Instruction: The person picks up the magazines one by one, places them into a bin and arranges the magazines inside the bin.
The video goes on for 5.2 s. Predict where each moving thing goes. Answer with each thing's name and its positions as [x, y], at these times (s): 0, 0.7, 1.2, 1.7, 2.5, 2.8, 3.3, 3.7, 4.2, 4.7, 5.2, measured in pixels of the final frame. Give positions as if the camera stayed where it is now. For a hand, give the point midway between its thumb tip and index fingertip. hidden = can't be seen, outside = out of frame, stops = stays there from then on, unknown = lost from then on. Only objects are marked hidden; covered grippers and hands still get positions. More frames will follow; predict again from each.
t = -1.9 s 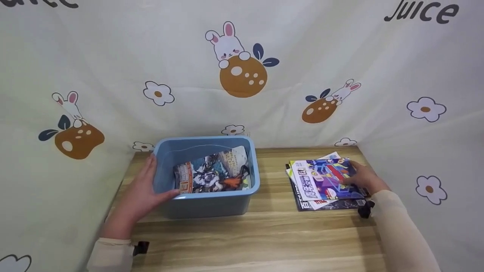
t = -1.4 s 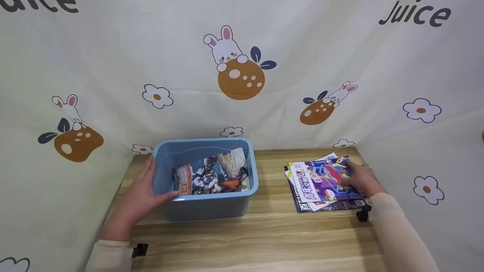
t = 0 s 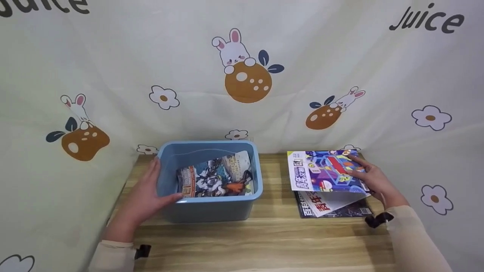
purple illustrated magazine: [327, 172] [306, 156] [293, 152] [271, 150] [236, 156] [226, 158] [215, 162] [208, 166] [212, 170] [211, 179] [213, 181]
right hand: [346, 163] [329, 149] [317, 146] [295, 142] [260, 147] [249, 148] [237, 151] [231, 152] [226, 154] [224, 154] [251, 153]

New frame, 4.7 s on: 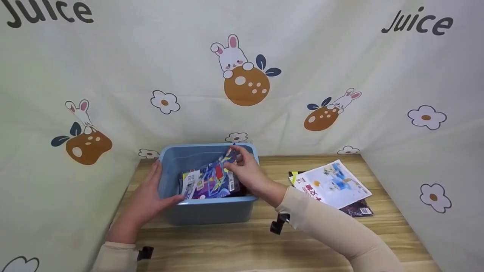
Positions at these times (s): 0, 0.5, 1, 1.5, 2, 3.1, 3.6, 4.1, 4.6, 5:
white magazine with red title: [330, 186] [330, 186] [330, 186] [330, 186] [327, 186] [329, 186] [329, 186] [327, 186] [322, 188] [319, 186]
right hand: [224, 156] [251, 155] [287, 161] [314, 172] [337, 174] [336, 181] [340, 179] [338, 176] [336, 184] [332, 181]

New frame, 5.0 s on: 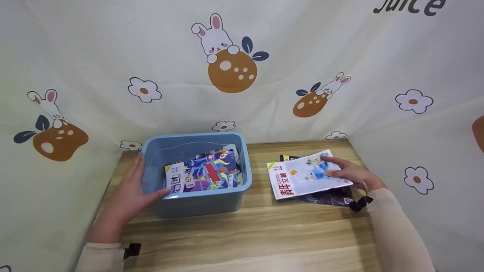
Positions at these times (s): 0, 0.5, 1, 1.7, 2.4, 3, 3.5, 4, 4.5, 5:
white magazine with red title: [309, 175] [305, 158] [297, 148] [270, 145] [235, 147] [212, 150] [204, 154] [198, 158] [196, 160] [201, 176]
right hand: [321, 167] [322, 154] [318, 144] [292, 140] [258, 138] [235, 143] [227, 145] [221, 147] stops

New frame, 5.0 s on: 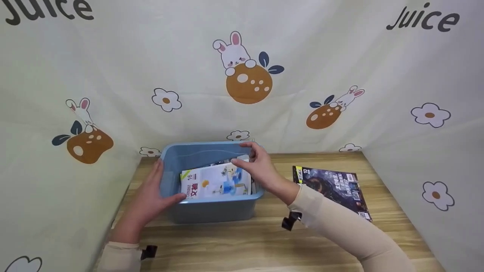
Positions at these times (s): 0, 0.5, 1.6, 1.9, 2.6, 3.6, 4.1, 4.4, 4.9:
dark science magazine: [330, 190] [330, 190] [329, 191] [328, 192] [324, 190] [324, 179] [321, 171] [318, 167] [314, 161]
right hand: [233, 155] [262, 159] [342, 188] [342, 191] [340, 189] [341, 175] [339, 168] [337, 165] [334, 158]

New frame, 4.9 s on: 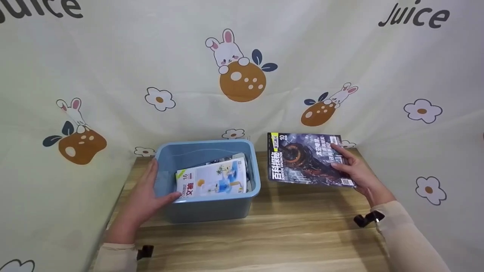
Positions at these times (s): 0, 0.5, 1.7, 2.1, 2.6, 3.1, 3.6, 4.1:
dark science magazine: [309, 159] [301, 152] [255, 154] [238, 152] [220, 158] [212, 162] [205, 166] [204, 167]
right hand: [328, 155] [323, 150] [278, 148] [261, 148] [242, 153] [233, 154] [225, 159] [220, 160]

